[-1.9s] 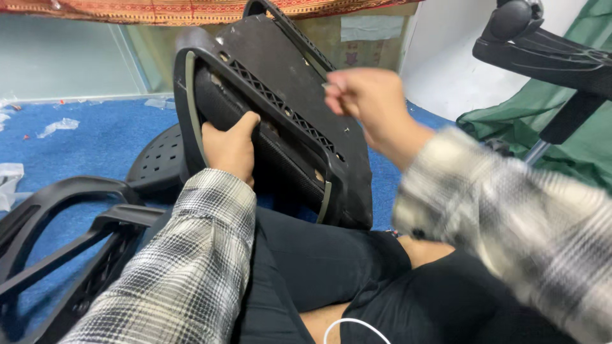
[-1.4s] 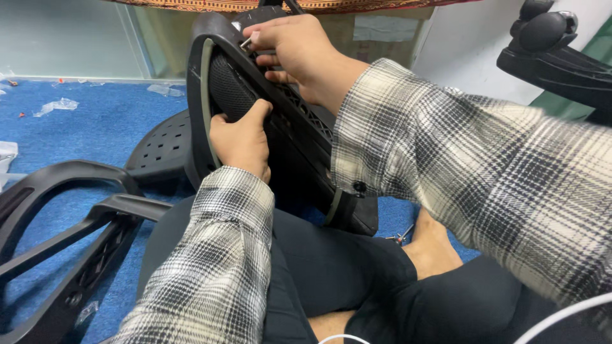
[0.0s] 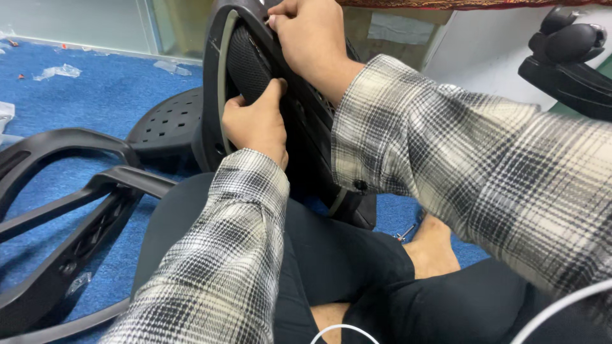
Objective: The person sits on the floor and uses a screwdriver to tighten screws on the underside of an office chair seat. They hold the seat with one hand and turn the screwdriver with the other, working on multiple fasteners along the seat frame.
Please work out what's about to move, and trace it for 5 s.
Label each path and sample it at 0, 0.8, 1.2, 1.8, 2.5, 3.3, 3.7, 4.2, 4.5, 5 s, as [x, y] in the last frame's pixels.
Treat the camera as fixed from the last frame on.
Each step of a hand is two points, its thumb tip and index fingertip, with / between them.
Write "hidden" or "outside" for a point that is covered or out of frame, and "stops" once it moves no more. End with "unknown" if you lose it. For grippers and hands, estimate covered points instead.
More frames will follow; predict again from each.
small silver screw: [268, 22] [259, 15] [262, 20] [260, 19] [260, 17] [258, 11] [260, 16] [261, 17] [258, 12] [254, 12]
left hand: [280, 81]/[256, 91] [273, 79]/[251, 87] [273, 77]/[249, 87] [270, 78]/[237, 96] [277, 82]/[250, 96] [277, 88]/[245, 103] [276, 74]/[243, 94] [279, 84]/[254, 96] stops
right hand: [273, 15]/[271, 13] [264, 16]/[263, 10] [266, 21]/[266, 15] [266, 15]/[265, 19] [269, 13]/[272, 17] [268, 15]/[269, 19] [261, 35]/[271, 20] stops

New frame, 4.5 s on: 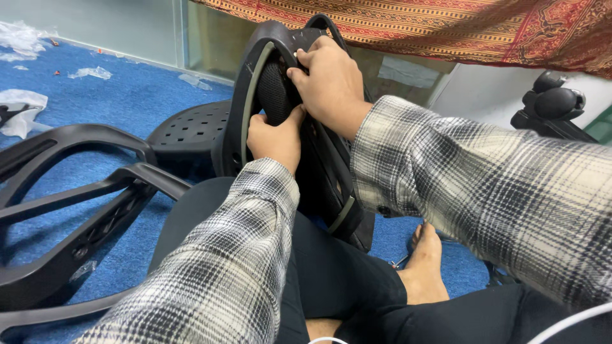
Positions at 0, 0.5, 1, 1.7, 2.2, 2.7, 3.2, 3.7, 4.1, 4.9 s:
black office chair seat with armrests: [306, 132] [304, 131] [304, 135] [305, 127] [306, 127] [310, 123] [312, 122] [318, 126] stops
red and black screwdriver: [395, 266] [395, 266] [395, 266] [395, 266] [395, 266] [395, 266] [395, 266] hidden hidden [406, 134]
left hand: [304, 107]/[275, 115] [304, 108]/[277, 115] [305, 111]/[280, 118] [330, 117]/[269, 120] [336, 113]/[275, 115] [330, 116]/[277, 116] [321, 111]/[271, 113] stops
right hand: [291, 71]/[300, 59] [290, 72]/[297, 56] [292, 74]/[298, 58] [289, 72]/[295, 56] [290, 70]/[295, 52] [298, 47]/[295, 42] [419, 218]/[416, 220] [389, 267]/[380, 263] [392, 265]/[385, 257] [396, 145]/[420, 114]

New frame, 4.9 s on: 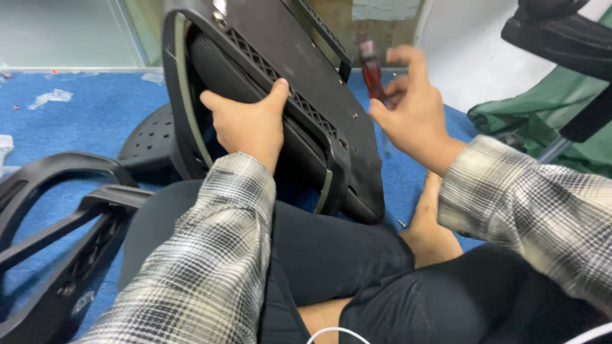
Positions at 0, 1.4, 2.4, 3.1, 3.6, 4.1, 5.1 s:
red and black screwdriver: [375, 88] outside outside outside outside outside outside
left hand: [284, 82]/[223, 93] [289, 93]/[226, 106] [284, 89]/[218, 97] [246, 76]/[207, 85] stops
right hand: [375, 103]/[394, 61] outside outside outside unknown

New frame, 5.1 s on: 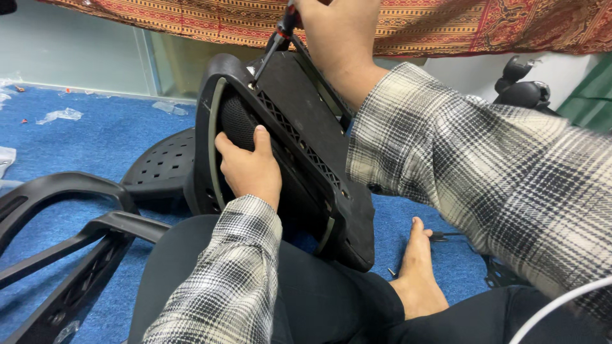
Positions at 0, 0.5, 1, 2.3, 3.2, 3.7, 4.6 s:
red and black screwdriver: [285, 27] [290, 26] [294, 25] hidden [310, 35] [311, 46] [312, 52]
left hand: [261, 128]/[224, 131] [266, 126]/[225, 126] [302, 140]/[233, 129] [300, 140]/[230, 132] [297, 142]/[232, 135] stops

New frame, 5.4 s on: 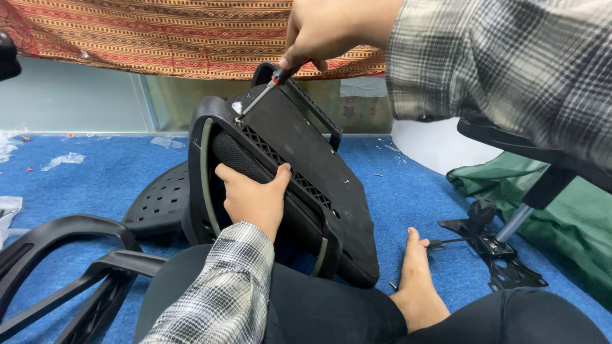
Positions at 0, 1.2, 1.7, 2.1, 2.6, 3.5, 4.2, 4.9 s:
red and black screwdriver: [282, 75] [277, 69] [265, 58] [275, 63] [262, 57] [269, 57] [273, 61] [264, 56]
right hand: [289, 66]/[293, 63] [282, 56]/[290, 56] [267, 43]/[267, 0] [267, 41]/outside [247, 50]/outside [258, 27]/outside [262, 40]/[300, 3] [262, 32]/[287, 3]

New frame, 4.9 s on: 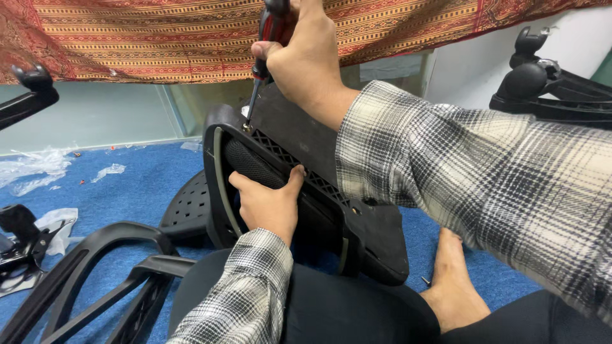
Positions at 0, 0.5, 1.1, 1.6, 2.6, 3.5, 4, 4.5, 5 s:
left hand: [301, 170]/[243, 175] [299, 169]/[238, 174] [274, 170]/[235, 174] [273, 172]/[234, 177] [296, 171]/[294, 192] [305, 182]/[305, 191] [308, 183]/[310, 193] [313, 186]/[317, 195] [311, 187]/[313, 195]
right hand: [257, 40]/[278, 7] [255, 34]/[282, 5] [245, 25]/[273, 29] [242, 24]/[268, 24] [254, 30]/[275, 28] unknown

